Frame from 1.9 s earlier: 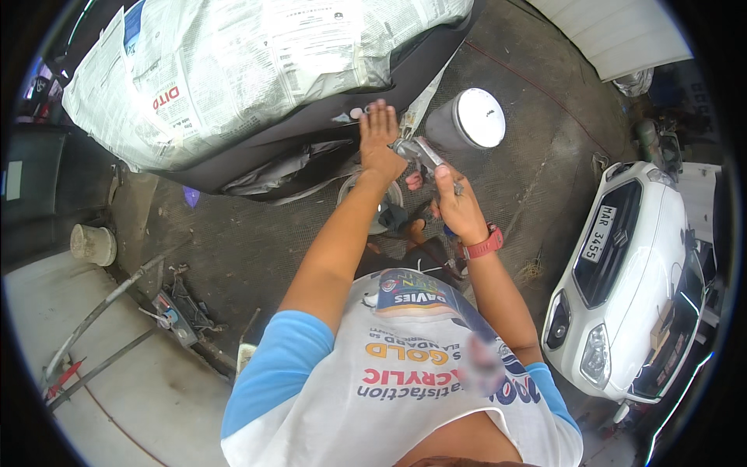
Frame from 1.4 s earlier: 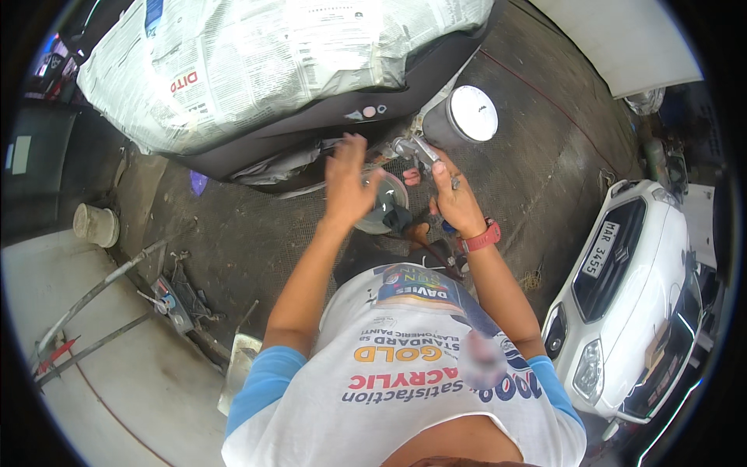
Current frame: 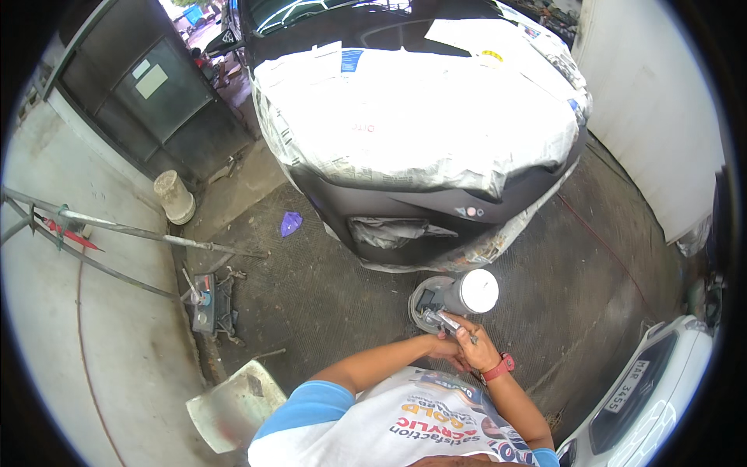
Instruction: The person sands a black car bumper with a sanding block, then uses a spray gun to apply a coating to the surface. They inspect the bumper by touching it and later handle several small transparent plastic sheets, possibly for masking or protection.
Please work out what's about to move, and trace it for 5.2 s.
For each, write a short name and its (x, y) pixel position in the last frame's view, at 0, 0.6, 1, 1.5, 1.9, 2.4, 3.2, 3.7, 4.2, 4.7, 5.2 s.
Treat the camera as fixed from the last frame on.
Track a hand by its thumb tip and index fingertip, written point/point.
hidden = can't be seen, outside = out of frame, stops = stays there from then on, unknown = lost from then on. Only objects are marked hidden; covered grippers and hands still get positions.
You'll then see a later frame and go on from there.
paint spray gun with white-lidded cup: (455, 307) (490, 372) (483, 385) (480, 380) (494, 377) (539, 333) (511, 229) (525, 231) (533, 230) (519, 231) (524, 231)
left hand: (476, 353)/(478, 361) (480, 399)/(474, 406) (473, 389)/(468, 394) (474, 386)/(469, 392) (482, 399)/(475, 406) (460, 384)/(456, 384) (477, 276)/(484, 252) (483, 236)/(484, 222) (492, 244)/(498, 216) (425, 218)/(393, 207) (469, 231)/(466, 204)
right hand: (461, 329)/(445, 315) (485, 395)/(469, 374) (477, 411)/(464, 387) (468, 409)/(462, 387) (480, 403)/(475, 380) (529, 348)/(530, 326) (507, 244)/(499, 237) (518, 246)/(510, 237) (527, 243)/(518, 235) (512, 249)/(505, 238) (516, 246)/(509, 236)

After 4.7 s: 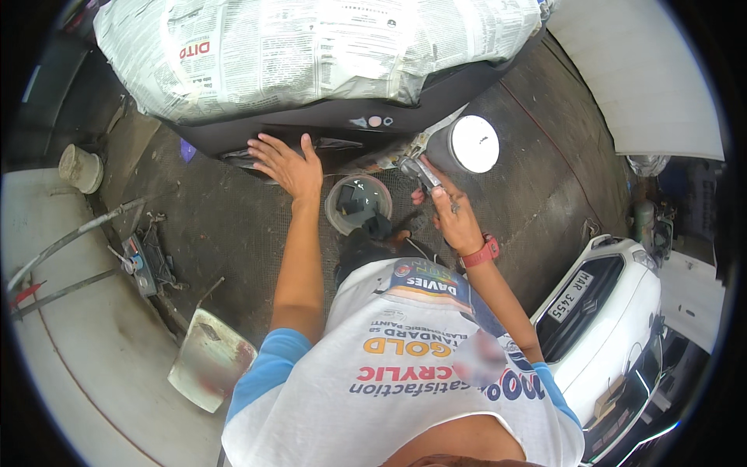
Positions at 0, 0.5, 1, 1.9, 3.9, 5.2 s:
paint spray gun with white-lidded cup: (445, 159) (453, 159) (460, 162) (463, 165) (515, 176) (526, 172)
left hand: (316, 132)/(272, 126) (377, 142)/(371, 108) (411, 142)/(386, 107) (397, 149)/(398, 113) (444, 134)/(440, 95) (441, 139)/(445, 104)
right hand: (433, 186)/(425, 163) (440, 185)/(431, 162) (451, 184)/(438, 161) (451, 189)/(442, 166) (507, 195)/(497, 172) (522, 190)/(512, 167)

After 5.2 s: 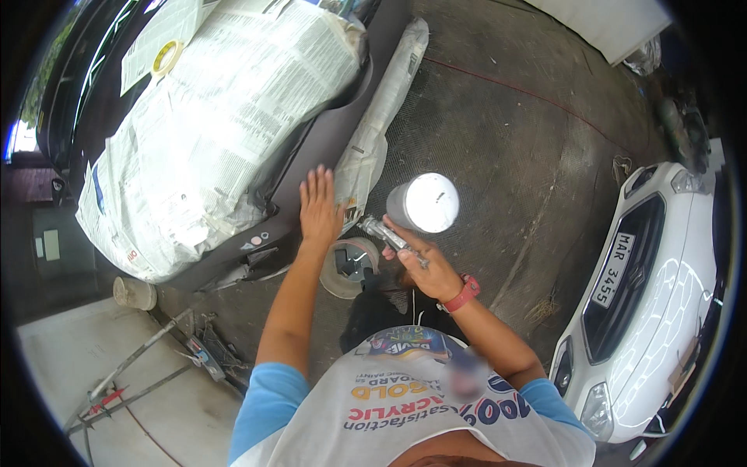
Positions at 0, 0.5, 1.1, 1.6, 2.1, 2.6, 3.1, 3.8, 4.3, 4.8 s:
paint spray gun with white-lidded cup: (406, 221) (379, 239) (299, 276) (296, 268) (294, 274) (298, 271) (294, 269) (295, 269) (302, 271) (303, 266)
left hand: (345, 204)/(327, 172) (336, 221)/(317, 192) (246, 258)/(217, 251) (323, 241)/(301, 213) (283, 244)/(247, 232) (306, 248)/(295, 220) unknown
right hand: (399, 251)/(387, 223) (370, 268)/(362, 240) (296, 305)/(294, 277) (290, 295)/(293, 265) (287, 302)/(292, 271) (289, 301)/(295, 269) (289, 298)/(291, 270) (290, 297)/(291, 268) (296, 297)/(296, 266) (298, 294)/(297, 265)

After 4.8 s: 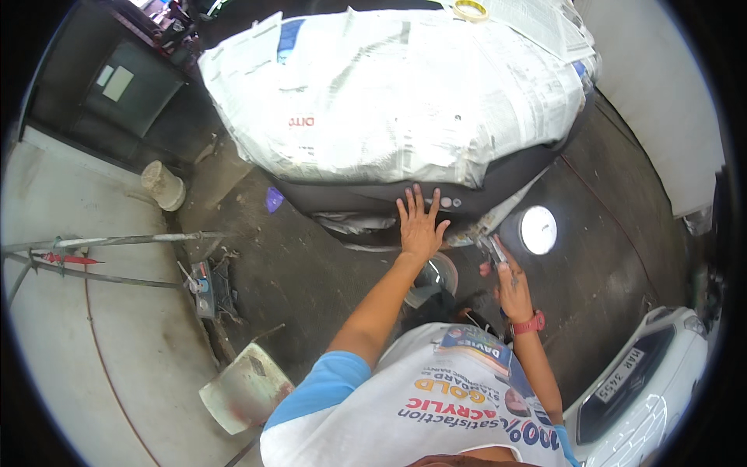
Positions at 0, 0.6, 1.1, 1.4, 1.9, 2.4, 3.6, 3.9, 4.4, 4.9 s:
paint spray gun with white-lidded cup: (511, 239) (509, 243) (516, 245) (510, 244) (511, 247) (511, 247) (509, 248) (510, 250) (506, 255) (498, 254)
left hand: (447, 221)/(436, 188) (427, 230)/(421, 198) (473, 247)/(486, 221) (428, 233)/(428, 203) (474, 246)/(491, 219) (436, 221)/(428, 190) (455, 239)/(475, 211) (404, 228)/(428, 209) (437, 235)/(467, 222) unknown
right hand: (500, 260)/(494, 238) (496, 263)/(493, 243) (504, 265)/(499, 243) (497, 266)/(494, 245) (501, 268)/(495, 244) (497, 269)/(494, 247) (494, 270)/(491, 247) (494, 273)/(491, 251) (494, 278)/(492, 254) (486, 277)/(483, 253)

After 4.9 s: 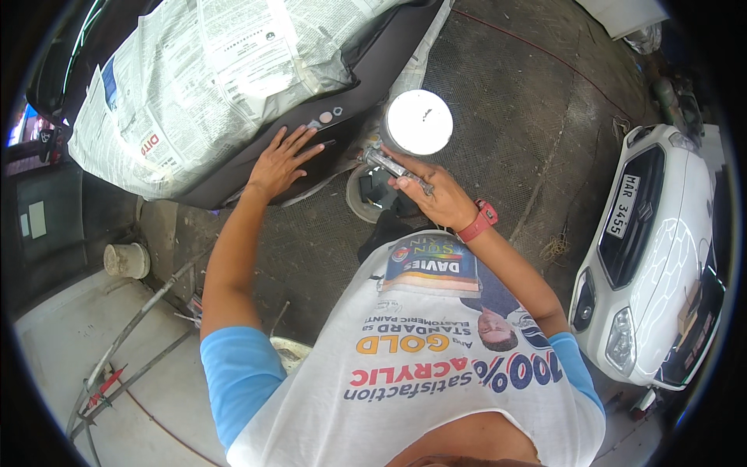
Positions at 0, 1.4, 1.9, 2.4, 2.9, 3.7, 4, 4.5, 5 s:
paint spray gun with white-lidded cup: (402, 145) (400, 144) (393, 145) (392, 144) (391, 146) (405, 146) (425, 141) (468, 127) (498, 107)
right hand: (399, 179)/(386, 152) (396, 180)/(384, 152) (390, 181)/(379, 153) (387, 179)/(377, 151) (388, 182)/(377, 155) (401, 179)/(391, 155) (418, 171)/(408, 146) (462, 152)/(450, 128) (493, 127)/(480, 108)

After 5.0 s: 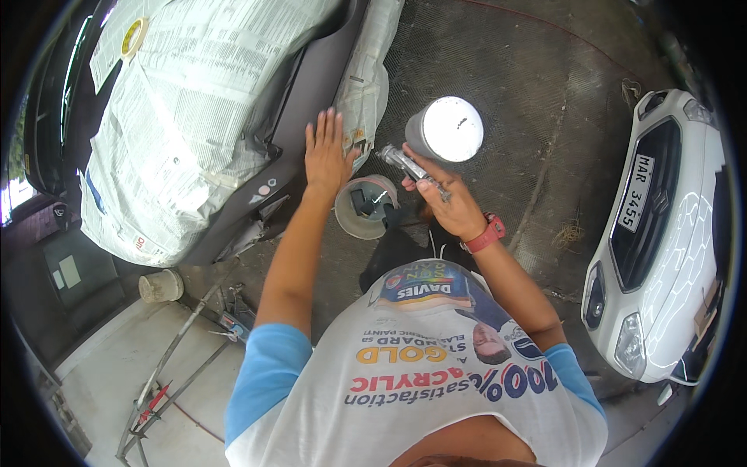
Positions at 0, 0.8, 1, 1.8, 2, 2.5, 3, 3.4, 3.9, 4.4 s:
paint spray gun with white-lidded cup: (426, 149) (421, 131) (412, 127) (437, 135) (421, 137) (438, 145) (416, 150) (414, 162) (392, 179) (345, 224)
left hand: (357, 149)/(338, 113) (335, 124)/(300, 99) (337, 139)/(299, 116) (369, 111)/(347, 79) (350, 164)/(320, 139) (372, 78)/(344, 48) (332, 179)/(298, 165) (375, 132)/(351, 102) (339, 188)/(316, 161) (282, 208)/(248, 198)
right hand: (416, 181)/(407, 153) (419, 162)/(402, 135) (410, 157)/(392, 131) (430, 161)/(414, 135) (417, 165)/(399, 138) (427, 172)/(412, 144) (410, 180)/(394, 152) (409, 193)/(393, 165) (387, 209)/(372, 179) (342, 252)/(331, 218)

